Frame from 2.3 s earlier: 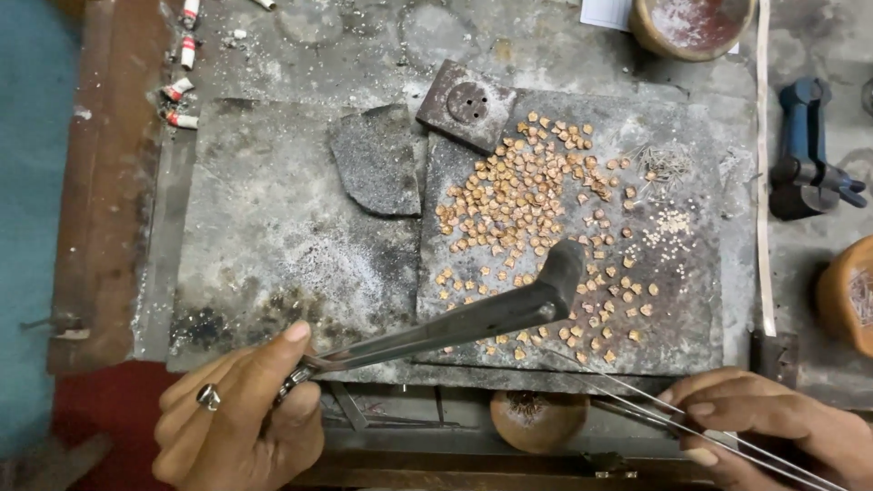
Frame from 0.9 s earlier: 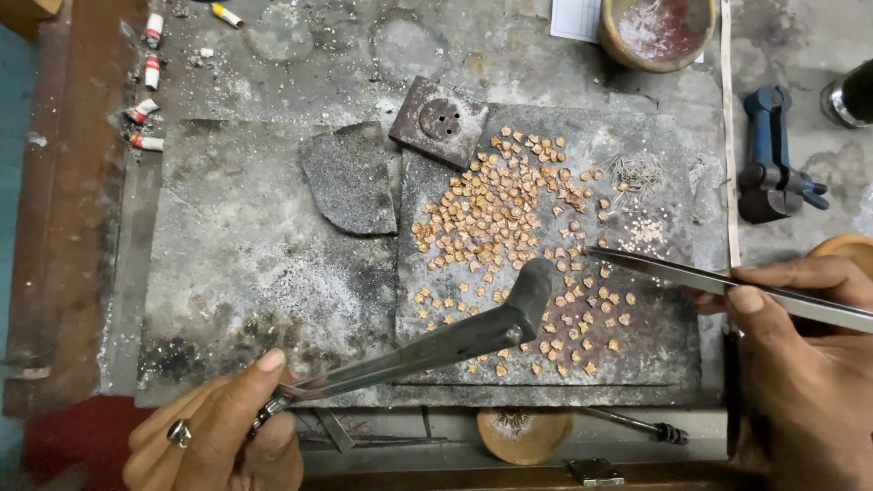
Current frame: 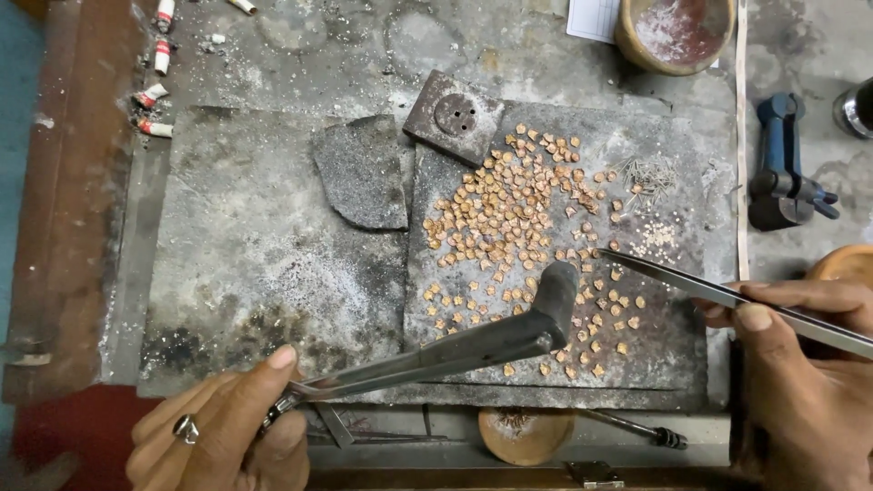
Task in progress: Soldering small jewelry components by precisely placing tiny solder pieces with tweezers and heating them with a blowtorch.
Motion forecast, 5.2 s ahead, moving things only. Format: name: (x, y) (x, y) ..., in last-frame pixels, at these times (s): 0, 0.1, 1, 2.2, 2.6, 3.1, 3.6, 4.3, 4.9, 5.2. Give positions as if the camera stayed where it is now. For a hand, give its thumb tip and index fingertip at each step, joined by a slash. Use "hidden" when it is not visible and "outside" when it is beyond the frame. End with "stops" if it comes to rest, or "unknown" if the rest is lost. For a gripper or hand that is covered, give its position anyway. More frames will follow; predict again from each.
metal blowtorch with bent nozzle: (430, 359) (431, 358) (433, 353) (425, 347) (421, 350) (425, 348) (418, 345) (451, 339) (557, 325) (541, 321)
long steel tweezers: (739, 301) (742, 302) (740, 313) (747, 312) (751, 328) (733, 340) (816, 267) (828, 314) (789, 381) (785, 372)
left hand: (299, 421)/(282, 352) (301, 418)/(280, 350) (302, 414)/(287, 352) (297, 414)/(282, 349) (293, 417)/(281, 350) (300, 417)/(283, 348) (283, 399)/(278, 339) (328, 401)/(315, 337) (445, 374)/(432, 321) (433, 370)/(421, 318)
right hand: (752, 291)/(746, 290) (748, 297)/(745, 301) (771, 337)/(777, 312) (728, 302)/(736, 295) (758, 332)/(754, 321) (708, 339)/(718, 328) (811, 267)/(819, 256) (824, 320)/(839, 315) (753, 359)/(769, 357) (759, 354)/(774, 356)

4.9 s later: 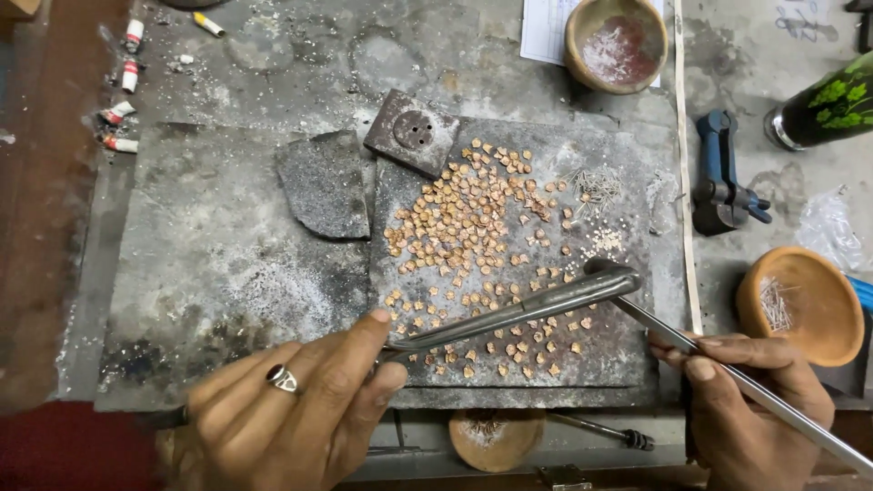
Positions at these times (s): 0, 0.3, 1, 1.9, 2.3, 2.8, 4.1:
metal blowtorch with bent nozzle: (498, 318) (487, 316) (494, 320) (512, 321) (522, 322) (521, 322) (482, 335)
long steel tweezers: (730, 372) (724, 363) (714, 367) (721, 362) (725, 360) (723, 356) (700, 375)
left hand: (394, 366)/(382, 317) (385, 365)/(374, 316) (394, 369)/(387, 322) (415, 366)/(409, 321) (428, 367)/(418, 317) (429, 369)/(419, 320) (382, 380)/(376, 327)
right hand: (698, 353)/(712, 350) (701, 347)/(714, 349) (687, 357)/(706, 355) (698, 350)/(713, 349) (708, 353)/(722, 353) (707, 352)/(717, 351) (688, 375)/(705, 374)

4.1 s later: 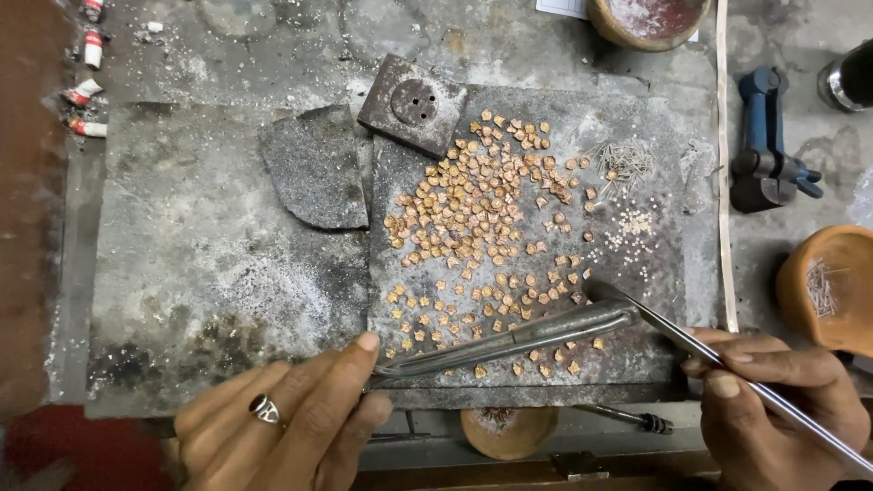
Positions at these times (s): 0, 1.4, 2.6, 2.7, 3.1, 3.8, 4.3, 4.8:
metal blowtorch with bent nozzle: (494, 346) (497, 348) (452, 322) (453, 325) (456, 331) (457, 330) (490, 330) (512, 332)
long steel tweezers: (737, 375) (723, 371) (771, 350) (776, 308) (781, 234) (817, 150) (812, 272) (762, 362)
left hand: (381, 401)/(373, 339) (394, 408)/(381, 341) (310, 394)/(309, 332) (311, 404)/(305, 336) (317, 401)/(308, 334) (322, 395)/(318, 331) (369, 394)/(363, 331) (399, 395)/(391, 333)
right hand: (722, 375)/(743, 374) (704, 370)/(731, 367) (739, 347)/(763, 337) (752, 309)/(772, 293) (773, 249)/(778, 224) (774, 181)/(754, 159) (817, 294)/(836, 285) (708, 342)/(730, 331)

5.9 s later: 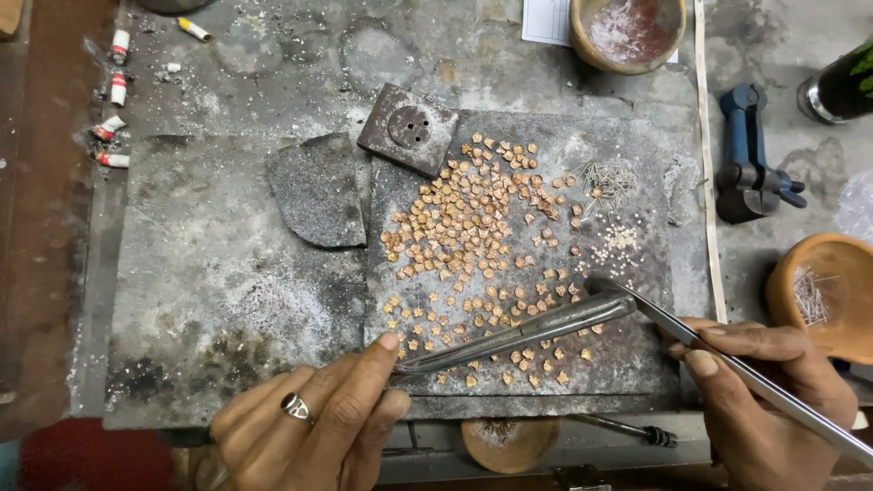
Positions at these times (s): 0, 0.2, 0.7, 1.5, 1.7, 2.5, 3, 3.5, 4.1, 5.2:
metal blowtorch with bent nozzle: (505, 338) (504, 340) (463, 349) (473, 357) (473, 357) (476, 356) (477, 357) (470, 355) (448, 347) (452, 345)
long steel tweezers: (737, 366) (736, 366) (732, 386) (715, 382) (715, 383) (716, 382) (716, 384) (716, 381) (752, 315) (749, 299)
left hand: (397, 396)/(393, 340) (397, 396)/(392, 339) (337, 410)/(337, 349) (370, 411)/(364, 352) (369, 411)/(365, 350) (371, 408)/(365, 349) (373, 408)/(366, 350) (360, 409)/(354, 350) (321, 405)/(317, 349) (324, 408)/(322, 351)
right hand: (692, 349)/(714, 342) (693, 350)/(716, 343) (702, 376)/(718, 373) (681, 369)/(696, 363) (678, 367)/(695, 362) (680, 370)/(699, 362) (679, 367)/(695, 359) (681, 365)/(695, 360) (735, 320)/(758, 303) (715, 298)/(734, 289)

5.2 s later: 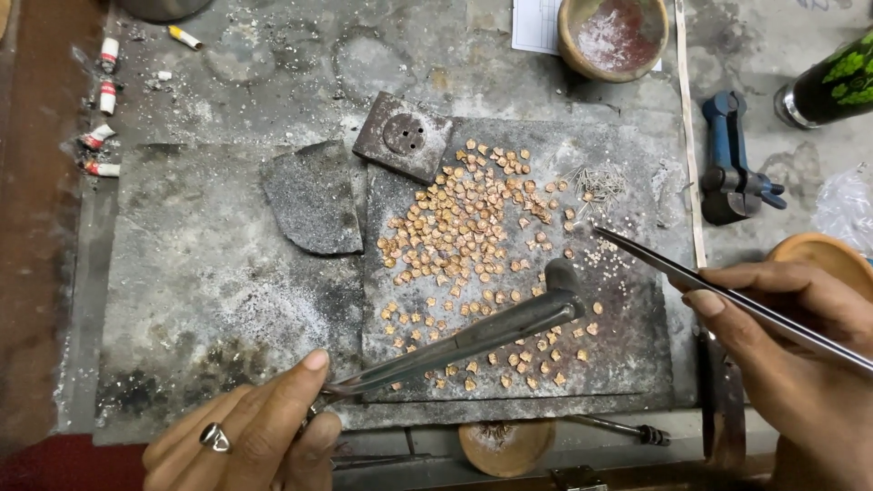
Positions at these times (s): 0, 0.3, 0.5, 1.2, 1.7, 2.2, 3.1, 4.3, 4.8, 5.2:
metal blowtorch with bent nozzle: (447, 349) (456, 342) (473, 343) (514, 337) (517, 334) (517, 336) (441, 383) (448, 378) stops
long steel tweezers: (734, 297) (739, 309) (734, 353) (727, 367) (724, 364) (721, 362) (686, 391) (674, 387) stops
left hand: (321, 415)/(318, 358) (336, 413)/(331, 352) (359, 404)/(355, 346) (413, 397)/(398, 338) (417, 396)/(405, 336) (415, 396)/(404, 337) (321, 427)/(314, 373) (333, 421)/(328, 367) (339, 418)/(332, 365) (342, 422)/(332, 363)
right hand: (701, 297)/(719, 288) (700, 307)/(704, 295) (706, 351)/(721, 351) (686, 347)/(703, 342) (685, 346)/(705, 341) (683, 345)/(701, 342) (660, 390)/(670, 377) (652, 390)/(661, 375) (649, 387)/(661, 377) (648, 383)/(662, 380)

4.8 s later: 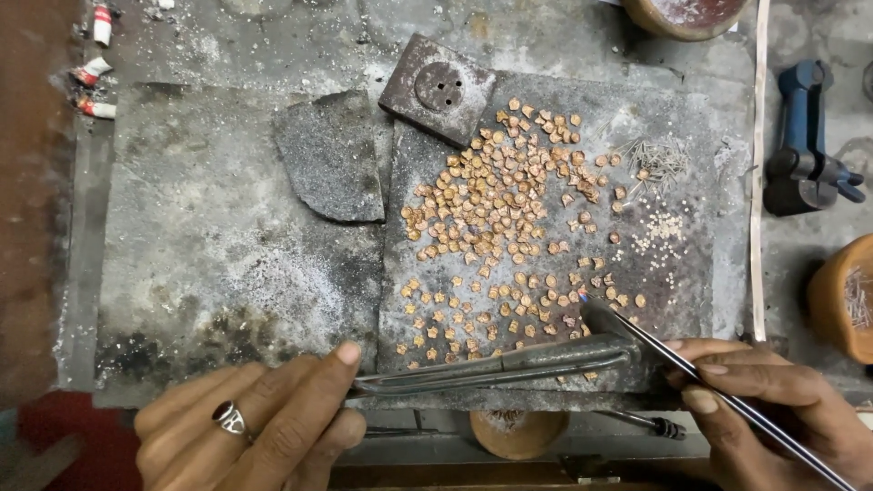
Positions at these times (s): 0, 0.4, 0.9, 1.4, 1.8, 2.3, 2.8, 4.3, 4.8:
metal blowtorch with bent nozzle: (484, 371) (484, 371) (465, 364) (451, 353) (453, 351) (465, 357) (487, 366) (589, 359) (591, 360)
long steel tweezers: (723, 394) (723, 394) (725, 399) (736, 404) (817, 271) (804, 207) (832, 135) (803, 381) (801, 379)
left hand: (359, 409)/(353, 349) (362, 414)/(353, 347) (313, 421)/(308, 344) (290, 412)/(280, 341) (313, 415)/(292, 342) (330, 403)/(298, 345) (333, 433)/(322, 357) (462, 415)/(453, 343) (463, 420)/(453, 344)
right hand: (696, 391)/(712, 382) (693, 387)/(711, 385) (696, 389)/(709, 383) (687, 392)/(710, 373) (785, 272)/(805, 256) (809, 198)/(830, 203) (769, 131)/(808, 159) (776, 366)/(795, 368) (773, 365)/(792, 367)

